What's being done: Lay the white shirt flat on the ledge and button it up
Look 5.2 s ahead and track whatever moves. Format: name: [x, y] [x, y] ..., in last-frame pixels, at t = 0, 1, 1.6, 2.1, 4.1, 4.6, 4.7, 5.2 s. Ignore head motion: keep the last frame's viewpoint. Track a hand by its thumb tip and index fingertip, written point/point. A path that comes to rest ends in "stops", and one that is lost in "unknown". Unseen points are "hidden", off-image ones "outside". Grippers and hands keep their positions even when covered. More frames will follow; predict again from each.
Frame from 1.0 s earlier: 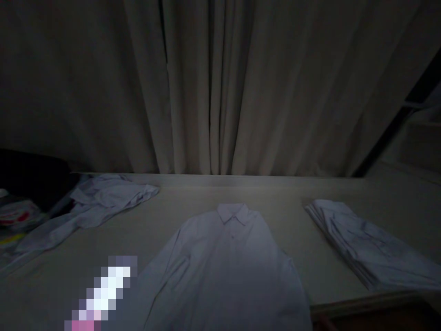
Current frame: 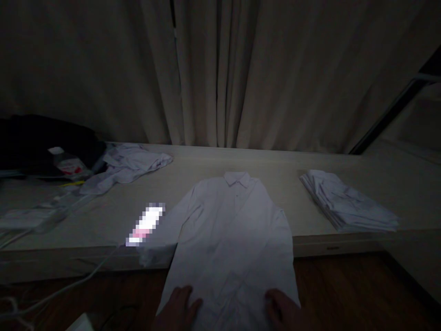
left hand: [194, 300]/[192, 292] [191, 301]/[189, 300] [199, 304]/[200, 292] [210, 281]/[207, 290] [206, 328]/[200, 309] unknown
right hand: [270, 305]/[267, 301] [214, 325]/[212, 319] [224, 306]/[223, 316] [228, 315]/[225, 316] [224, 316]/[217, 315] [222, 325]/[215, 322] outside/[216, 328] outside

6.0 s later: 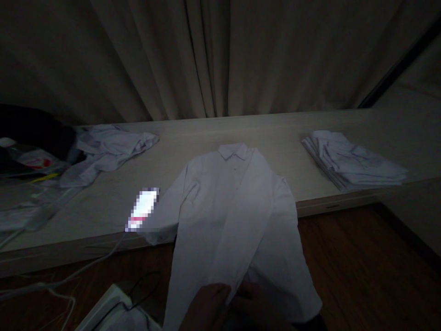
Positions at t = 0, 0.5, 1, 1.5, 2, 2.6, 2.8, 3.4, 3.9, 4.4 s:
left hand: [226, 311]/[230, 290] [227, 290]/[229, 293] [226, 287]/[227, 293] [227, 283]/[226, 290] [225, 288]/[229, 287] [227, 280]/[230, 279] [227, 277]/[230, 277] [226, 282]/[231, 279] [224, 282]/[230, 278] [227, 282]/[229, 284]
right hand: [232, 304]/[227, 302] [230, 291]/[230, 286] [230, 289]/[233, 288] [231, 285]/[232, 286] [233, 279]/[233, 274] [231, 281]/[232, 288] stops

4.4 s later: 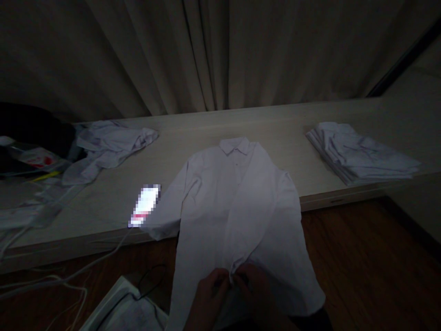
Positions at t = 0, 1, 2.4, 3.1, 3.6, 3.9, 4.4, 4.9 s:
left hand: [230, 278]/[232, 279] [229, 283]/[233, 282] [228, 280]/[231, 270] [224, 283]/[229, 277] [227, 287]/[230, 282] [229, 286]/[230, 282] [228, 284]/[228, 283] [228, 281]/[231, 283]
right hand: [236, 277]/[234, 281] [237, 278]/[231, 268] [234, 273]/[235, 276] [240, 276]/[235, 274] [242, 281]/[238, 280] stops

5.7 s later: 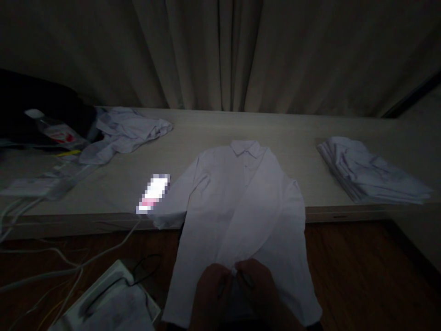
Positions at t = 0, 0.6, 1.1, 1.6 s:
left hand: [229, 276]/[230, 280] [227, 279]/[229, 278] [231, 281]/[232, 280] [230, 278]/[235, 269]
right hand: [239, 274]/[234, 272] [239, 277]/[235, 276] [242, 279]/[237, 277] [246, 283]/[239, 277]

